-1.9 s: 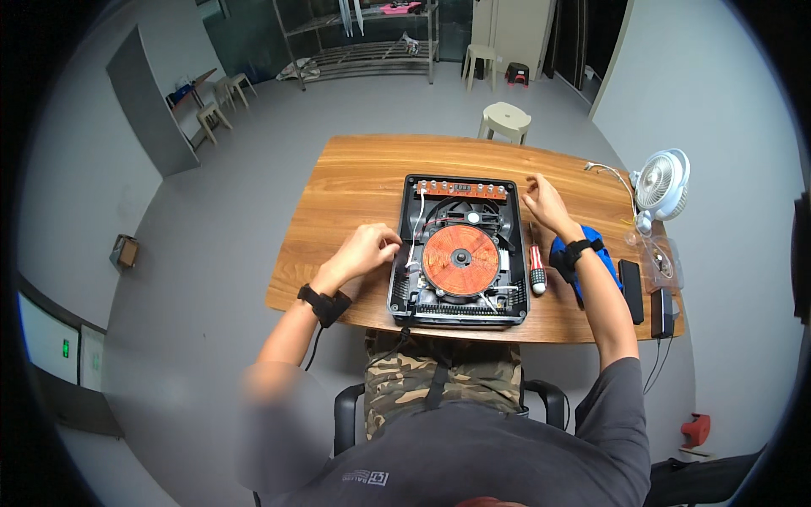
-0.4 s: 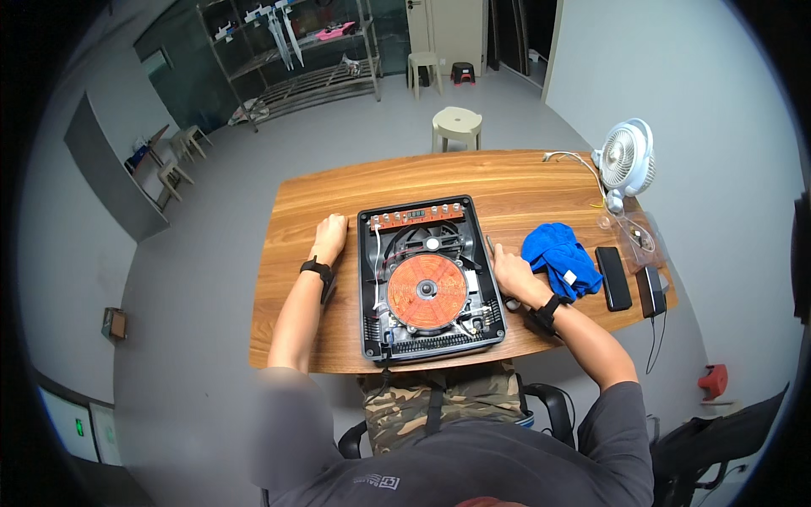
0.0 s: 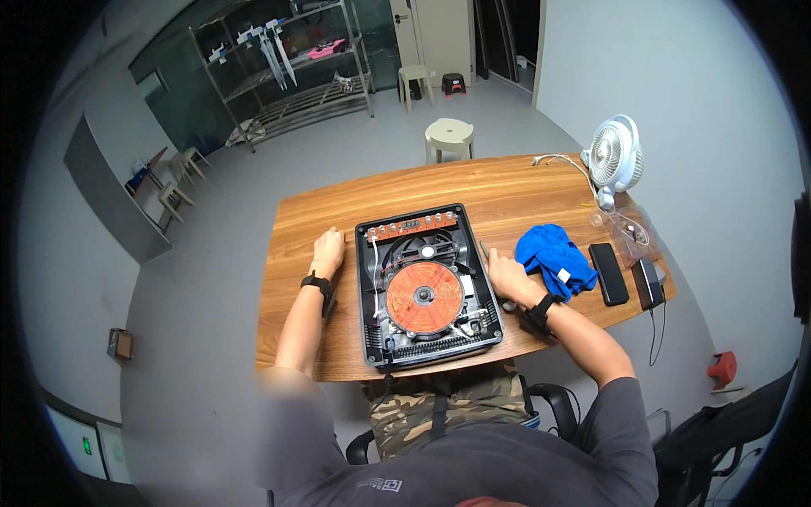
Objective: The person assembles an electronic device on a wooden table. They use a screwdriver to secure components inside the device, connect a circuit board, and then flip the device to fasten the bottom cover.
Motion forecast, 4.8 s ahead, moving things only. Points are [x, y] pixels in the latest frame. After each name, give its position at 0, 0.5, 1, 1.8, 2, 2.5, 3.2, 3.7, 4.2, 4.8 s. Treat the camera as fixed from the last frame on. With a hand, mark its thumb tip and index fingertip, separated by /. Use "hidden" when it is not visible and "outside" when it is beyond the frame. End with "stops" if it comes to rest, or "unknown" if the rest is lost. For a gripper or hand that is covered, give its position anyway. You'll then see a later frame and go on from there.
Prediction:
red and white handled screwdriver: [493, 269] [495, 275] [498, 253] [458, 279] [461, 281] [463, 276] [481, 191] [470, 186] [466, 189] [463, 190]
left hand: [341, 237]/[340, 239] [350, 245]/[349, 242] [395, 262]/[396, 256] [405, 275]/[406, 271] [407, 276]/[408, 271] [410, 273]/[410, 271] [428, 233]/[428, 216] [436, 228]/[434, 216] stops
right hand: [484, 265]/[494, 259] [492, 284]/[506, 273] [502, 265]/[508, 256] [472, 288]/[474, 274] [473, 289]/[475, 275] [477, 286]/[478, 271] [489, 188]/[495, 174] [470, 188]/[474, 171] [465, 192]/[469, 173] [461, 193]/[464, 174]

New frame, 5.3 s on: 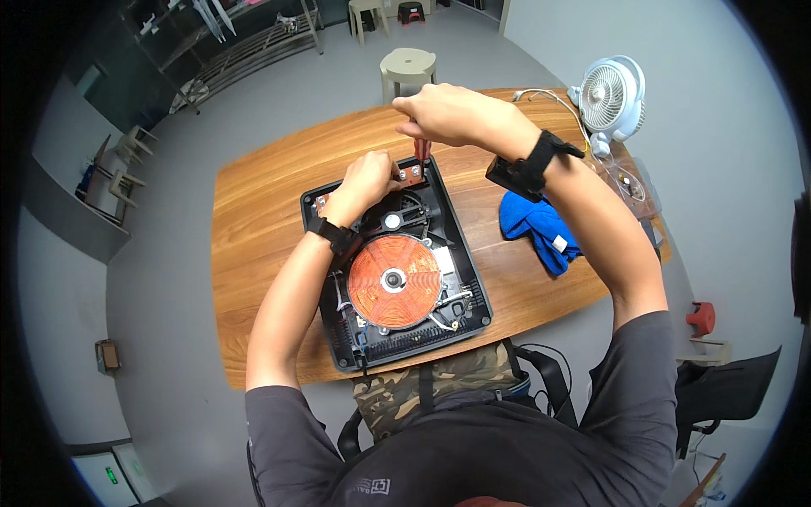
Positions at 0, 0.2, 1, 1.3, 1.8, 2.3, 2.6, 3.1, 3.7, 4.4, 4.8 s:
right hand: [403, 129]/[414, 116] [417, 123]/[436, 108] [410, 120]/[439, 130] [414, 115]/[434, 112] [418, 119]/[433, 118] [412, 123]/[425, 111] [415, 125]/[413, 104] [411, 125]/[423, 115] [420, 129]/[422, 116] [422, 125]/[436, 121] [427, 136]/[445, 128]

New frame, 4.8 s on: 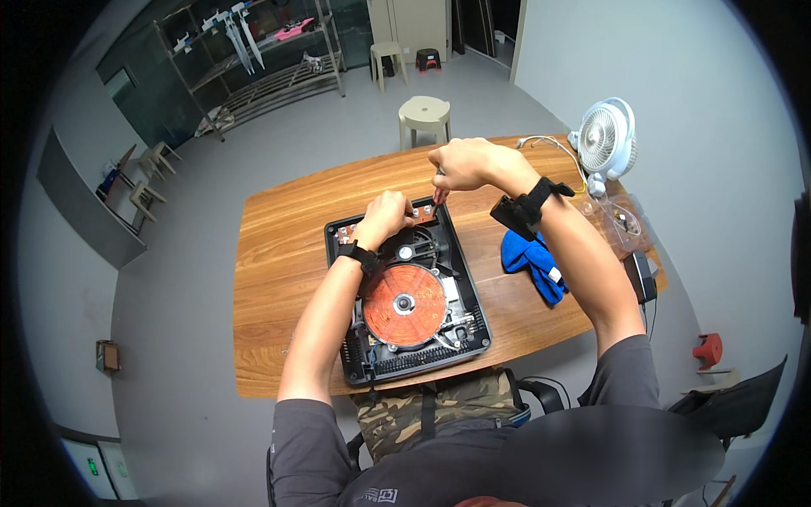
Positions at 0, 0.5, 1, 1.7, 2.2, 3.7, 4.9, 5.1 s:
red and white handled screwdriver: [440, 191] [435, 193] [435, 195] [434, 197] [435, 197] [403, 217] stops
left hand: [410, 223]/[409, 213] [410, 221]/[408, 212] [328, 214]/[328, 209] [305, 237]/[303, 240] [304, 237]/[302, 240] [379, 247]/[380, 240] [386, 252]/[385, 246] [388, 253]/[388, 245]
right hand: [437, 179]/[453, 173] [425, 178]/[443, 182] [431, 180]/[446, 181] [427, 180]/[441, 182] [428, 179]/[440, 186] [399, 205]/[416, 198] stops

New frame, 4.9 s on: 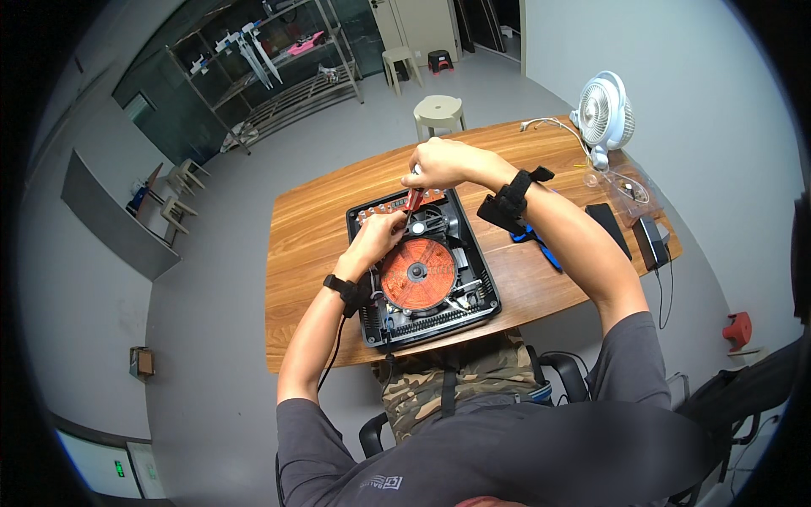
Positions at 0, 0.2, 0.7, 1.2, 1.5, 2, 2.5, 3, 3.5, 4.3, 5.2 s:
red and white handled screwdriver: [414, 195] [416, 196] [424, 187] [457, 156] [452, 159] [445, 162] [444, 162] [443, 163] [436, 161] stops
left hand: [402, 230]/[400, 224] [403, 231]/[403, 224] [407, 221]/[408, 209] [416, 209]/[418, 201] stops
right hand: [405, 183]/[424, 177] [406, 183]/[425, 177] [416, 172]/[436, 169] [448, 144]/[462, 140] [446, 145]/[458, 140] [438, 150]/[453, 145] [437, 150]/[452, 149] [433, 153]/[451, 150] [421, 149]/[437, 143] [419, 137]/[418, 138] [422, 141]/[432, 149]

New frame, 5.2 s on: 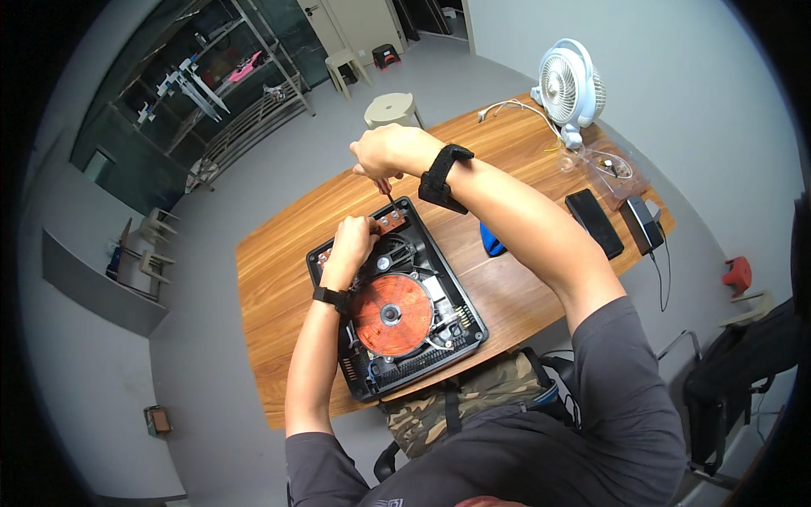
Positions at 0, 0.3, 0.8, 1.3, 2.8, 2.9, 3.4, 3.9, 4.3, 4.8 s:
right hand: [365, 167]/[380, 172] [356, 172]/[376, 164] [351, 174]/[372, 166] [357, 171]/[376, 167] [362, 171]/[378, 168] [364, 173]/[379, 167] [371, 167]/[387, 162] [371, 178]/[386, 172] [363, 177]/[389, 173] [374, 182]/[377, 175]

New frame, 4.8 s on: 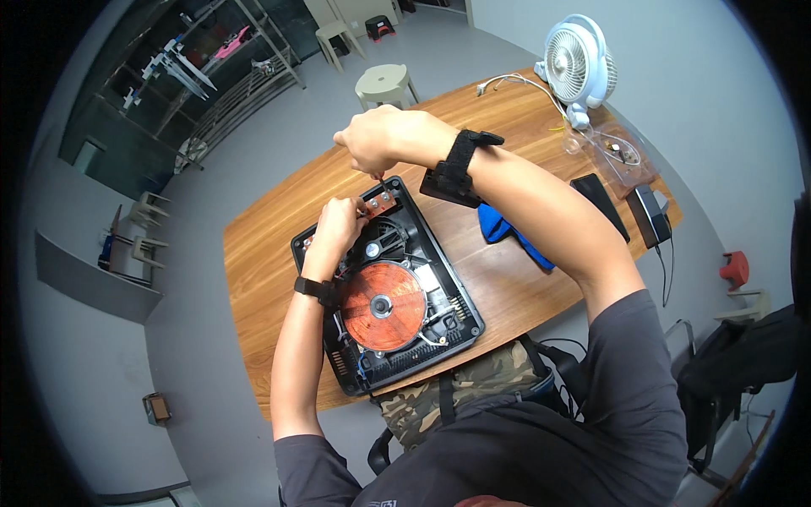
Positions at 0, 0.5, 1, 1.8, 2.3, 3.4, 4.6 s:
red and white handled screwdriver: [378, 175] [379, 171] [381, 168] [378, 178] [366, 168] [375, 210] [477, 215]
left hand: [364, 219]/[364, 210] [364, 218]/[365, 209] [364, 217]/[367, 208] [322, 242]/[326, 230] [302, 285]/[303, 278] [384, 218]/[388, 205] [486, 265]/[482, 254]
right hand: [362, 160]/[366, 153] [361, 159]/[374, 149] [371, 151]/[382, 155] [368, 163]/[378, 167] [352, 160]/[375, 151] [383, 239]/[401, 216] [482, 243]/[495, 220]

